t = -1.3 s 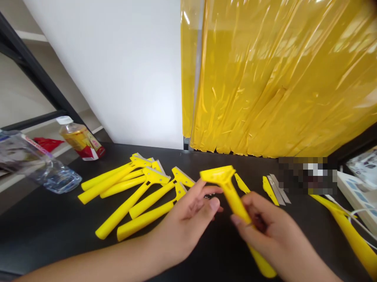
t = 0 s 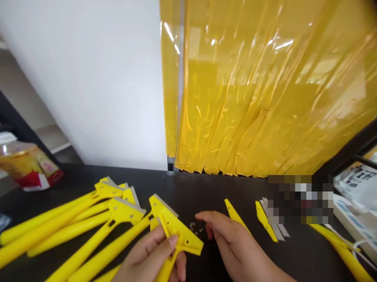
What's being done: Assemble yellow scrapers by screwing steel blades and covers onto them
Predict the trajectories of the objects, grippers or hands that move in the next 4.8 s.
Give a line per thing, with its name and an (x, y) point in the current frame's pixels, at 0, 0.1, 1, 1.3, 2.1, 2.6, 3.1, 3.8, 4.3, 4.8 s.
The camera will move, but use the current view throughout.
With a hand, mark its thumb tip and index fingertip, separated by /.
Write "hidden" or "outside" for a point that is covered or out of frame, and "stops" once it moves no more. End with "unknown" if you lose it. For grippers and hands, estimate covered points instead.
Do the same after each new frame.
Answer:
yellow scraper handle: (163, 277) (164, 277) outside outside outside outside outside outside outside outside
small screwdriver: hidden hidden (269, 199) (265, 191) (219, 234) (225, 236) (216, 236) (269, 201) (296, 183) (265, 193)
steel blade: (279, 224) (279, 224) (280, 223) (277, 213) (195, 241) (203, 246) (198, 253) (196, 273) (197, 270) (198, 274)
right hand: (214, 227)/(197, 220) (217, 224)/(199, 217) (269, 210)/(272, 212) (262, 198)/(269, 203) (199, 249)/(188, 230) (203, 242)/(196, 243) (197, 249)/(211, 267) (193, 279)/outside (271, 186)/(269, 183) unknown

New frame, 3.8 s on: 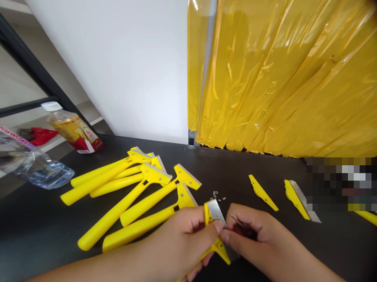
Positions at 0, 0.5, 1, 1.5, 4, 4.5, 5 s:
yellow scraper handle: (200, 261) (192, 263) (189, 266) (179, 261) (182, 259) (180, 262) (172, 238)
small screwdriver: (309, 177) (351, 162) (303, 170) (261, 177) hidden hidden (301, 163)
steel blade: (222, 227) (223, 225) (224, 229) (219, 221) (220, 208) (219, 209) (204, 184)
yellow cover plate: (262, 193) (262, 193) (262, 193) (245, 190) (214, 211) (213, 212) (200, 186)
black smartphone with white cable: (330, 167) (330, 167) (330, 167) (330, 167) (340, 181) (297, 174) (299, 176)
left hand: (226, 222)/(216, 249) (221, 219)/(211, 243) (222, 219)/(213, 243) (218, 211)/(216, 231) (218, 215)/(210, 226) (217, 216)/(210, 223) (204, 191)/(198, 206)
right hand: (219, 231)/(236, 245) (312, 163)/(307, 160) unknown

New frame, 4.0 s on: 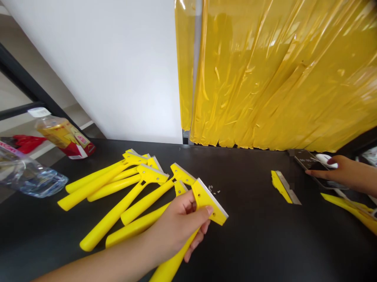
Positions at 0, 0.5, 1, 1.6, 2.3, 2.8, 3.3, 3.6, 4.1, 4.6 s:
yellow scraper handle: (183, 247) (181, 250) (173, 229) (168, 220) (174, 228) (174, 227) (177, 222) (174, 220) (173, 225) (171, 221)
small screwdriver: hidden hidden (279, 154) (247, 153) hidden hidden hidden (232, 197) (230, 200) (230, 210)
steel blade: (214, 197) (213, 198) (199, 176) (198, 178) (204, 180) (203, 180) (206, 179) (202, 177) (203, 179) (196, 172)
yellow cover plate: (209, 202) (208, 204) (195, 181) (193, 182) (198, 185) (199, 185) (202, 185) (198, 182) (198, 185) (191, 179)
black smartphone with white cable: (316, 168) (281, 165) (282, 166) (284, 169) stops
yellow scraper handle: (356, 213) (356, 213) hidden hidden hidden hidden (346, 214) stops
left hand: (213, 206)/(206, 216) (212, 207)/(206, 214) (199, 186)/(195, 199) (197, 185)/(191, 193) (200, 187)/(199, 195) (202, 188)/(199, 195) (203, 189)/(201, 194) (200, 186)/(199, 192) (200, 186)/(200, 192) (194, 180)/(193, 188)
right hand: (306, 163)/(325, 167) (272, 165)/(289, 164) (258, 149)/(244, 148) (232, 156)/(224, 154) unknown

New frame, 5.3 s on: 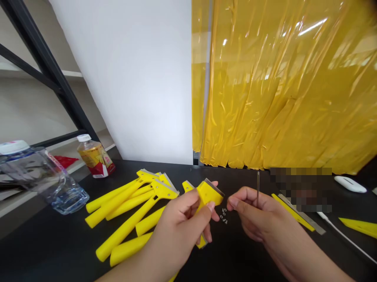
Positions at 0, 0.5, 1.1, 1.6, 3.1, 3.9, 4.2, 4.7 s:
yellow scraper handle: (191, 231) (196, 215) (197, 217) (188, 240) (190, 241) (190, 239) (189, 239) (186, 234)
small screwdriver: (258, 196) (265, 216) (251, 213) (255, 207) (242, 203) (245, 207) (246, 209) (223, 247)
steel blade: (215, 187) (228, 205) (228, 204) (215, 195) (212, 191) (210, 190) (208, 189) (202, 183)
yellow cover plate: (210, 193) (222, 209) (222, 208) (213, 204) (211, 200) (209, 198) (207, 197) (201, 190)
left hand: (214, 201)/(216, 216) (210, 216)/(228, 196) (213, 217)/(223, 190) (217, 202)/(218, 218) (212, 196)/(215, 209) (211, 195)/(212, 208) (208, 192)/(212, 208) (201, 187)/(209, 200)
right hand: (231, 195)/(232, 208) (234, 213)/(233, 226) (226, 218)/(238, 235) (233, 208)/(232, 219) (232, 211)/(232, 216) (235, 206)/(236, 212) (233, 206)/(232, 213) (222, 250)/(222, 255)

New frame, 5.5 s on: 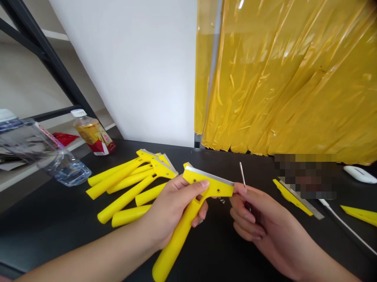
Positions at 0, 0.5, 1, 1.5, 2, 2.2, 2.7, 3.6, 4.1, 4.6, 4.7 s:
yellow scraper handle: (186, 222) (185, 222) (183, 226) (183, 221) (183, 222) (183, 221) (183, 222) (182, 222) (182, 221) (185, 231) (186, 232)
small screwdriver: (245, 190) (243, 191) (244, 177) (253, 168) (255, 179) (255, 180) (259, 181) (259, 180) (259, 181) (274, 189) (271, 191)
steel blade: (210, 175) (210, 177) (209, 178) (202, 172) (202, 173) (202, 173) (202, 173) (202, 173) (201, 173) (207, 182) (209, 185)
yellow cover plate: (208, 184) (209, 185) (207, 186) (201, 180) (201, 180) (201, 180) (201, 180) (201, 180) (200, 180) (205, 189) (207, 191)
left hand: (209, 180)/(209, 191) (211, 182)/(212, 201) (214, 187)/(207, 207) (208, 181)/(201, 200) (208, 181)/(201, 199) (207, 182)/(201, 200) (208, 182)/(201, 199) (208, 181)/(200, 198) (207, 182)/(201, 199) (208, 191)/(204, 201) (210, 194)/(206, 201)
right hand: (237, 185)/(248, 214) (235, 189)/(249, 218) (241, 178)/(237, 182) (253, 165)/(251, 169) (242, 176)/(243, 183) (241, 178)/(242, 184) (244, 178)/(245, 185) (244, 178)/(245, 186) (243, 180)/(244, 187) (280, 178)/(274, 185) (282, 182)/(274, 189)

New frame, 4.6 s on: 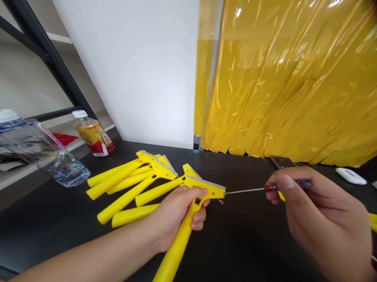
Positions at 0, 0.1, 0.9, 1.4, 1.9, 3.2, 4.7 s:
yellow scraper handle: (186, 230) (186, 231) (187, 232) (187, 233) (187, 231) (187, 232) (179, 219)
small screwdriver: (270, 188) (268, 190) (262, 193) (262, 196) (263, 199) hidden (244, 200)
steel blade: (207, 183) (208, 185) (212, 187) (212, 187) (211, 186) (213, 187) (199, 170)
yellow cover plate: (205, 189) (207, 191) (210, 194) (210, 194) (210, 194) (212, 195) (197, 177)
left hand: (208, 191)/(204, 200) (210, 194)/(206, 201) (212, 197)/(209, 207) (212, 197)/(208, 208) (213, 197)/(208, 210) (213, 198)/(210, 213) (202, 181)/(193, 213)
right hand: (275, 177)/(270, 184) (277, 181)/(270, 187) (271, 189)/(263, 191) (270, 191)/(263, 195) (271, 198)/(265, 197) unknown

